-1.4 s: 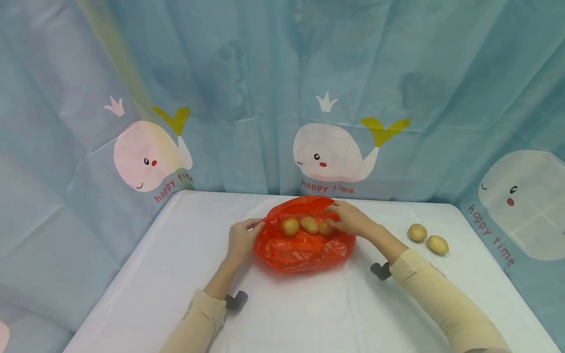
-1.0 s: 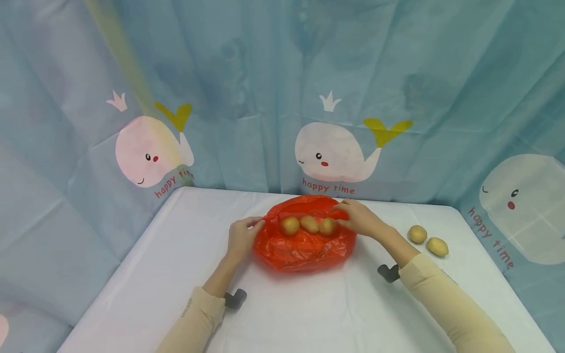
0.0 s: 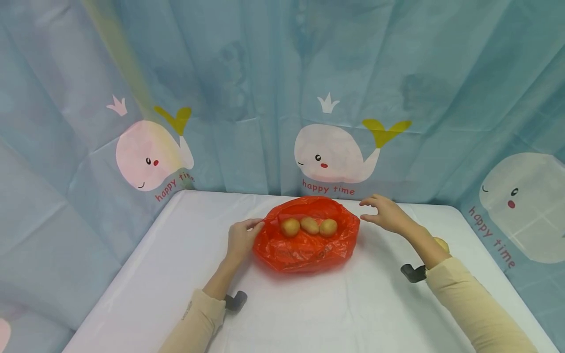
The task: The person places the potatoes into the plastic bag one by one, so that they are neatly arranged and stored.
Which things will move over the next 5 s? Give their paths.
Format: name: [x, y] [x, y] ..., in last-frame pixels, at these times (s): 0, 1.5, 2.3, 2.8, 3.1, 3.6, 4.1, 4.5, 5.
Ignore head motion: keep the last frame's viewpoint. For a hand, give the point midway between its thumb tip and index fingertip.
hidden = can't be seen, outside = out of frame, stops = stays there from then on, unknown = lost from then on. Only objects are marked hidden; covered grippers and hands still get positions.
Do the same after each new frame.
right hand: [357, 213] [394, 220] [408, 230] [413, 234] stops

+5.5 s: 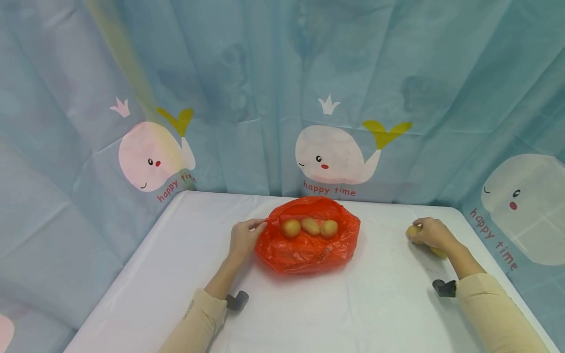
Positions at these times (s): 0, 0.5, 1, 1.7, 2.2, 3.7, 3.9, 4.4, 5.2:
yellow-brown potato: [415, 232] [409, 227] [402, 221] [393, 217] [384, 213] [343, 213] [339, 213] [329, 215] [303, 227]
right hand: [411, 233] [403, 228] [397, 222] [386, 218] [378, 215] [336, 215] [331, 215] [321, 218] [295, 230]

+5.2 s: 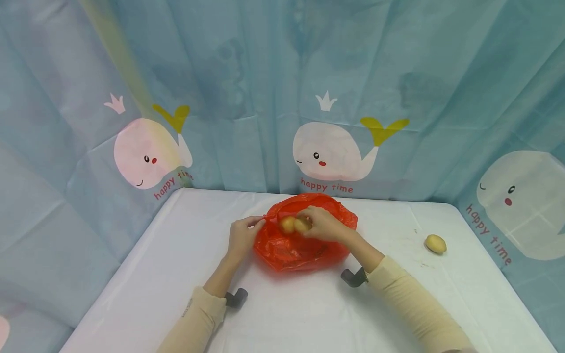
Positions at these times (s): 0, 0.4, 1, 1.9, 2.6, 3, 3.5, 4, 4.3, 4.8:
yellow-brown potato: [301, 225] [289, 231] [282, 240] stops
right hand: [293, 227] [279, 233] [270, 244] [268, 247] [275, 243] [288, 238] [300, 231] [316, 223] [327, 220] [338, 217]

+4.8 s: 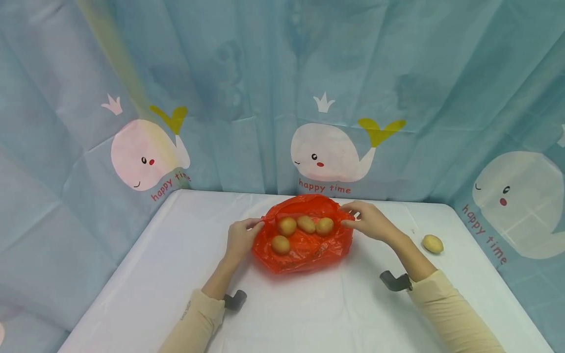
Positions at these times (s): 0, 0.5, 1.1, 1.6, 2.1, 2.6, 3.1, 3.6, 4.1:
right hand: [336, 218] [351, 216] [368, 217] [385, 219] [398, 225] [410, 229] [420, 234] [423, 235] [427, 241]

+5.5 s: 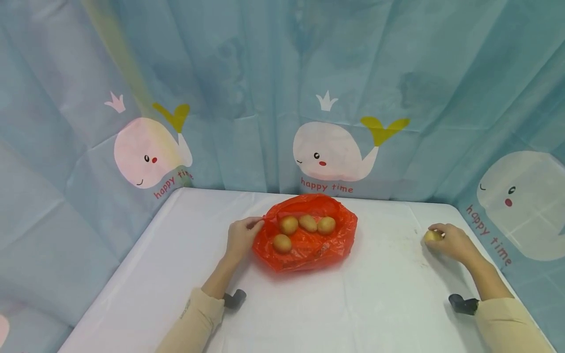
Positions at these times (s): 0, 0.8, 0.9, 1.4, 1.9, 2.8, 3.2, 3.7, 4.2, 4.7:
oval yellow potato: [433, 237] [423, 226] [420, 225] [409, 222] [399, 217] [379, 208] [365, 207] [347, 210] [334, 215] [322, 221]
right hand: [429, 238] [415, 227] [413, 226] [401, 222] [392, 217] [371, 209] [355, 209] [338, 211] [326, 216] [313, 222]

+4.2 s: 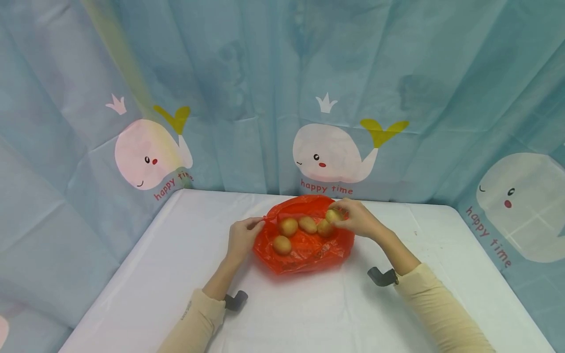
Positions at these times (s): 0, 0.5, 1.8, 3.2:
oval yellow potato: [334, 216] [322, 222] [304, 238] [302, 243]
right hand: [326, 217] [313, 223] [293, 241] [290, 239]

